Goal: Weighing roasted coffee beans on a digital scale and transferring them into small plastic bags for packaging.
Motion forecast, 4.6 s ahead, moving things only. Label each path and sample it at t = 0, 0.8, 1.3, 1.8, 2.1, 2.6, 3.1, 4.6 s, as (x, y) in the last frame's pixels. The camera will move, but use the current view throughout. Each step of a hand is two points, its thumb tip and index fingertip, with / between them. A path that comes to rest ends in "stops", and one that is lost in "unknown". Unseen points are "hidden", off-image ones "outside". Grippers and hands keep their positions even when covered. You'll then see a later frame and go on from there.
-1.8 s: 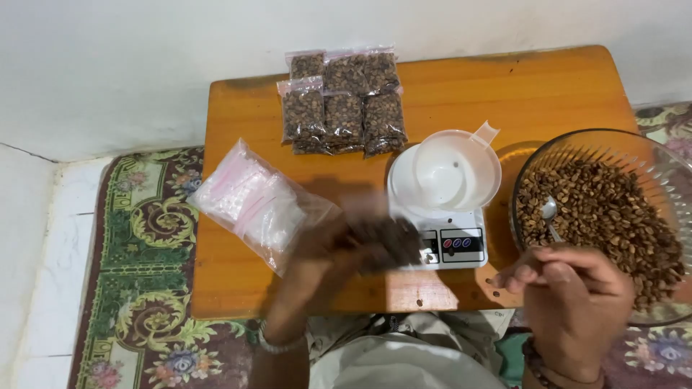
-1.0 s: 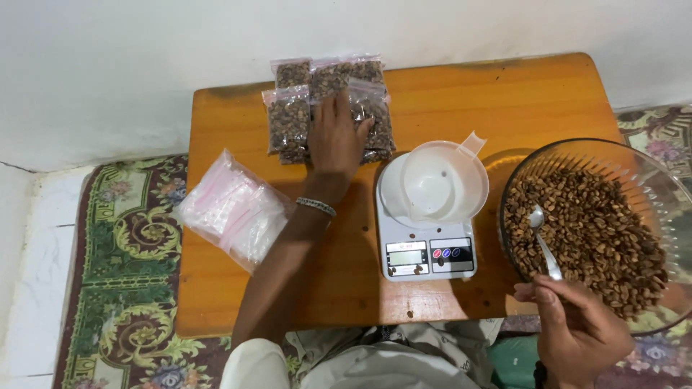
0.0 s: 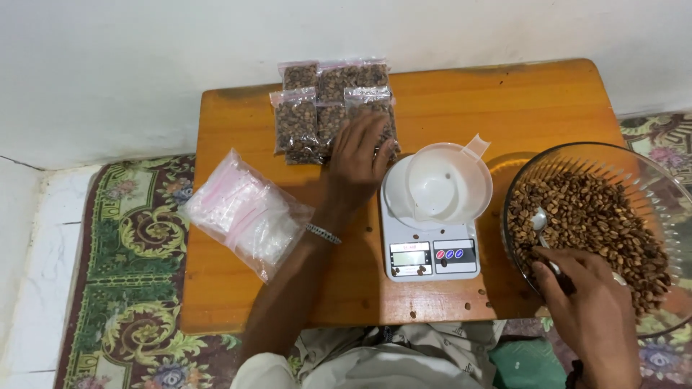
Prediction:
metal spoon: (544, 242) (556, 245) (571, 242) (560, 218) (500, 205) (482, 207) (471, 205) (572, 217)
left hand: (386, 144)/(386, 119) (417, 215)/(415, 214) (434, 228)/(429, 201) (388, 201)/(376, 172) (405, 212)/(388, 182) (406, 206)/(404, 196) (420, 217)/(413, 215) (376, 186)/(370, 167)
right hand: (538, 268)/(538, 252) (566, 261)/(571, 249) (590, 258)/(592, 259) (584, 231)/(588, 225) (519, 222)/(521, 211) (495, 222)/(496, 213) (476, 224)/(486, 218) (589, 231)/(600, 230)

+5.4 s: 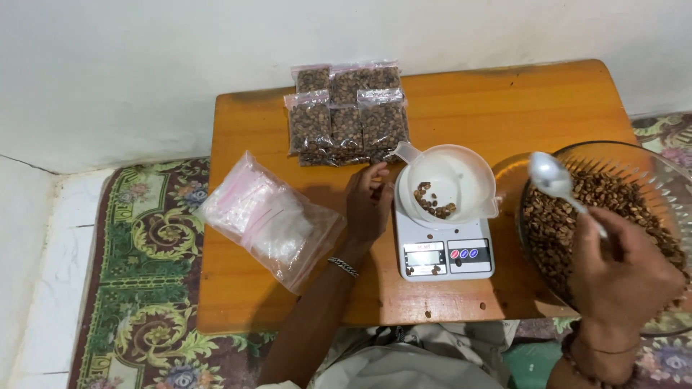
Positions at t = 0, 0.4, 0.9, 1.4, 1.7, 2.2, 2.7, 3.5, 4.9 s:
metal spoon: (571, 199) (567, 232) (588, 225) (508, 206) (548, 200) (589, 223) (571, 222) (529, 198) (594, 215)
left hand: (387, 185)/(384, 163) (389, 182)/(389, 168) (389, 147)/(383, 127) (381, 160)/(386, 148) (374, 171)/(384, 160) (371, 169)/(390, 165) (373, 179)/(383, 199) (375, 178)/(378, 196) (355, 170)/(385, 180)
right hand: (592, 210)/(601, 208) (579, 243)/(589, 245) (607, 239)/(617, 238) (516, 228)/(527, 217) (574, 227)/(571, 223) (597, 238)/(592, 235) (590, 240)/(589, 233) (551, 221)/(556, 206) (543, 248)/(594, 215)

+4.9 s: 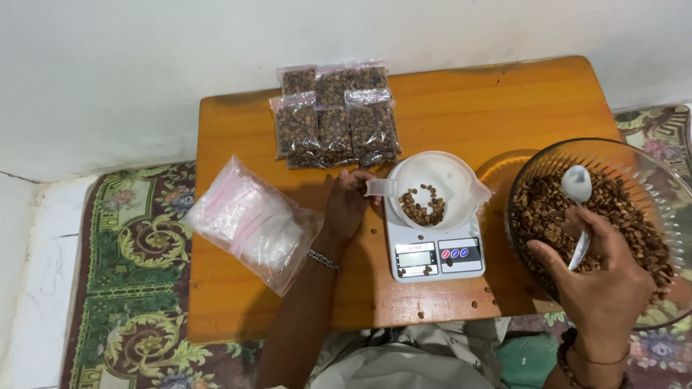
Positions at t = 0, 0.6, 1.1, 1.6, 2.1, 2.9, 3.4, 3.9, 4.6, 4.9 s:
metal spoon: (581, 212) (565, 222) (550, 222) (560, 215) (473, 209) (551, 217) (590, 206) (506, 198) (597, 206) (554, 216)
left hand: (343, 172)/(374, 181) (349, 173)/(374, 181) (351, 173)/(375, 180) (352, 173)/(375, 180) stops
right hand: (532, 246)/(581, 211) (576, 235)/(574, 226) (575, 239)/(569, 227) (594, 247)/(585, 233) (483, 250)/(472, 240) (556, 244)/(564, 218) (610, 241)/(621, 215) (529, 251)/(524, 223) (578, 235)/(593, 207) (559, 239)/(552, 218)

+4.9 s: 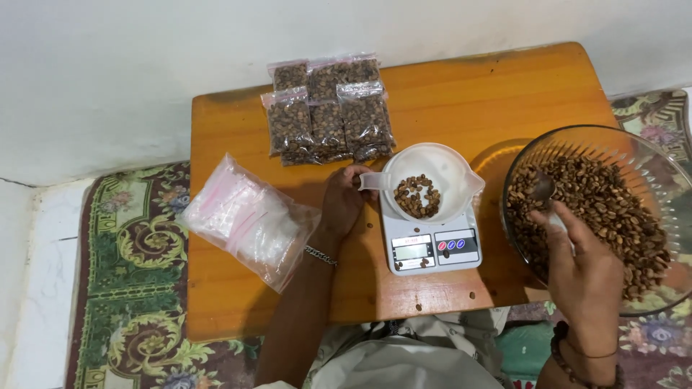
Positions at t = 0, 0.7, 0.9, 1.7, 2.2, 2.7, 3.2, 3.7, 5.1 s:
metal spoon: (548, 204) (566, 190) (515, 190) (583, 202) (557, 205) (538, 191) (590, 193) (557, 223) (597, 194)
right hand: (553, 228)/(547, 207) (601, 231)/(597, 205) (545, 238)/(544, 207) (575, 228)/(593, 201) (599, 231)/(586, 207) (586, 237)/(577, 205) (604, 230)/(612, 202) (568, 255)/(564, 235) (656, 245)/(644, 222)

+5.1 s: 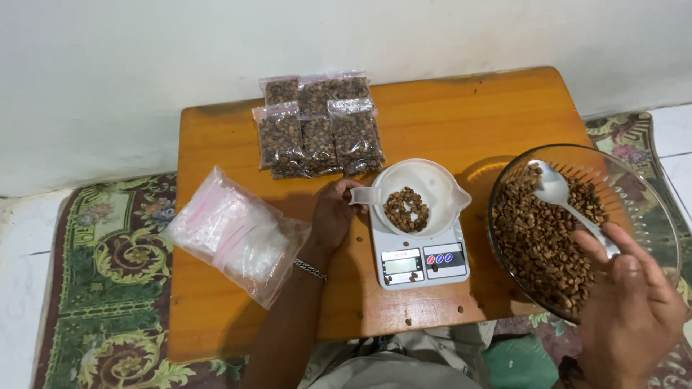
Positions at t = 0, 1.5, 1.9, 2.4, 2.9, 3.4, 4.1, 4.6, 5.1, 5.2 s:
metal spoon: (572, 210) (578, 212) (551, 205) (486, 202) (544, 229) (584, 221) (477, 207) (572, 219) (557, 217) (567, 216)
right hand: (627, 258)/(615, 236) (626, 242)/(614, 223) (608, 253)/(588, 224) (516, 255)/(504, 220) (548, 244)/(543, 226) (630, 255)/(621, 230) (504, 264)/(498, 226) (564, 245)/(580, 221) (592, 245)/(583, 222) (606, 247)/(597, 225)

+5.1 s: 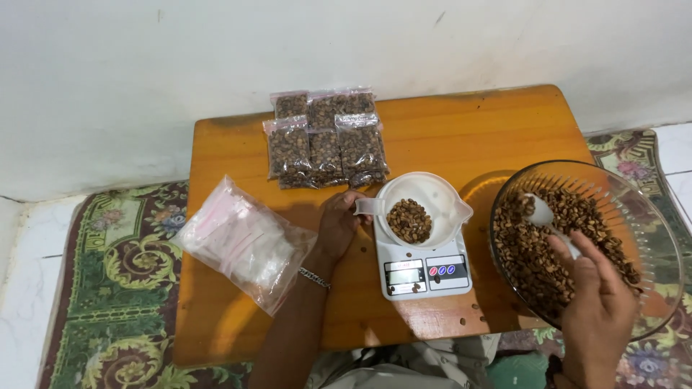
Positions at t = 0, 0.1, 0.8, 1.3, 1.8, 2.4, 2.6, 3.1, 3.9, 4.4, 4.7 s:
metal spoon: (552, 228) (562, 227) (515, 217) (535, 211) (540, 241) (566, 226) (571, 224) (511, 220) (553, 219) (554, 228) (577, 222)
right hand: (586, 255)/(578, 233) (600, 258)/(592, 236) (556, 267)/(544, 240) (547, 259)/(546, 232) (556, 257)/(546, 233) (613, 264)/(603, 241) (619, 267)/(611, 242) (559, 265)/(542, 239) (555, 245)/(563, 221) (585, 253)/(576, 231) (619, 262)/(606, 235)

